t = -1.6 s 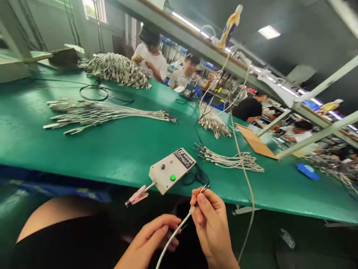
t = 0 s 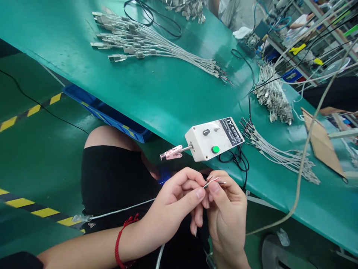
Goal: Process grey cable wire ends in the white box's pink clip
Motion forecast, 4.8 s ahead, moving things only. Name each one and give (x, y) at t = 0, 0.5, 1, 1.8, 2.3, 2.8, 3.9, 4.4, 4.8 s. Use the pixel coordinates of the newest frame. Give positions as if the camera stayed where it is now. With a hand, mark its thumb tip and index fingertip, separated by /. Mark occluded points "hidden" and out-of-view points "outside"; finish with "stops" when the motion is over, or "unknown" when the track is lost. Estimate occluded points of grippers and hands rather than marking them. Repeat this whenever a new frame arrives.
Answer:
grey cable with stripped wire ends: (161, 253) (162, 256) outside (103, 254) (110, 238) (109, 230) (115, 230) (108, 232) (111, 227)
left hand: (205, 189)/(206, 189) (207, 188)/(207, 191) (184, 190)/(182, 196) (143, 173)/(142, 178) (143, 168)/(142, 172) (145, 164)/(141, 171) (149, 170)/(144, 175) (152, 172)/(148, 177) (149, 167)/(146, 173)
right hand: (210, 183)/(213, 188) (208, 187)/(212, 187) (185, 190)/(187, 188) (150, 177)/(151, 175) (150, 171)/(151, 169) (181, 159)/(180, 144) (164, 177)/(163, 170) (153, 172)/(157, 171) (160, 168)/(163, 173)

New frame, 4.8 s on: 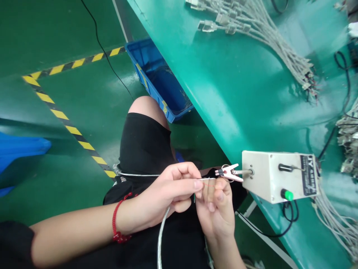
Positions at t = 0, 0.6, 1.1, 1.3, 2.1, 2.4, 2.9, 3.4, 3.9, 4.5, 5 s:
grey cable with stripped wire ends: (160, 235) (162, 230) (166, 223) (168, 222) (173, 219) (174, 221) (173, 221) (173, 222) (178, 223) (179, 230) (178, 229)
left hand: (206, 182)/(199, 186) (208, 176)/(199, 179) (209, 171)/(200, 174) (210, 170)/(201, 173) (214, 173)/(204, 172) (214, 173)/(205, 173) (214, 172)/(203, 172) (212, 170)/(204, 173) (216, 171)/(205, 175) (216, 173)/(204, 179) (214, 173)/(203, 179)
right hand: (217, 189)/(216, 195) (248, 178)/(228, 162) (243, 172)/(232, 175) (243, 172)/(231, 169) (242, 173)/(230, 167) (246, 176)/(229, 166) (243, 173)/(230, 166) (244, 174)/(230, 167) (230, 192)/(222, 185) (261, 196)/(295, 199) (259, 200)/(310, 208)

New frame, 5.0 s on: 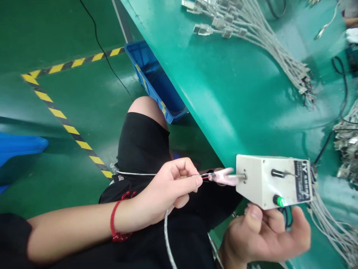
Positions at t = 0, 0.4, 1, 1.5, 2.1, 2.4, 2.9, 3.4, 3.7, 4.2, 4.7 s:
grey cable with stripped wire ends: (166, 235) (154, 250) outside outside (146, 268) (149, 255) (153, 241) (155, 234) (156, 234) (158, 234) (160, 237)
left hand: (207, 177)/(195, 183) (206, 188)/(192, 192) (206, 205)/(197, 203) (196, 203)/(189, 220) (205, 204)/(197, 205) (200, 190)/(194, 196) (202, 180)/(196, 187) (198, 179)/(196, 185) (199, 182)/(196, 186) (199, 180)/(199, 186) (199, 182)/(200, 188)
right hand: (252, 205)/(301, 216) (209, 203)/(207, 193) (206, 203)/(204, 202) (205, 206)/(204, 204) (206, 201)/(207, 197) (212, 191)/(208, 188) (239, 183)/(226, 167) (239, 179)/(227, 170) (240, 179)/(226, 171) (240, 180)/(225, 172) (241, 181)/(223, 168)

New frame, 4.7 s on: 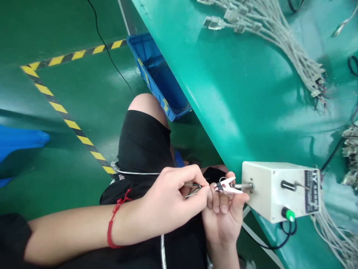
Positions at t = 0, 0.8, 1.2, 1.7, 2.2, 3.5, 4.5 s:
grey cable with stripped wire ends: (163, 249) (165, 252) (165, 253) (169, 253) (168, 258) outside outside
left hand: (204, 189)/(205, 196) (204, 190)/(204, 197) (204, 190)/(205, 198) (205, 189)/(203, 198) (204, 191)/(201, 198) (205, 230)/(214, 237) (204, 211)/(202, 222)
right hand: (247, 190)/(228, 174) (243, 190)/(229, 176) (245, 191)/(225, 175) (275, 222)/(294, 215) (275, 231)/(302, 230) (217, 221)/(213, 221) (205, 225)/(209, 214)

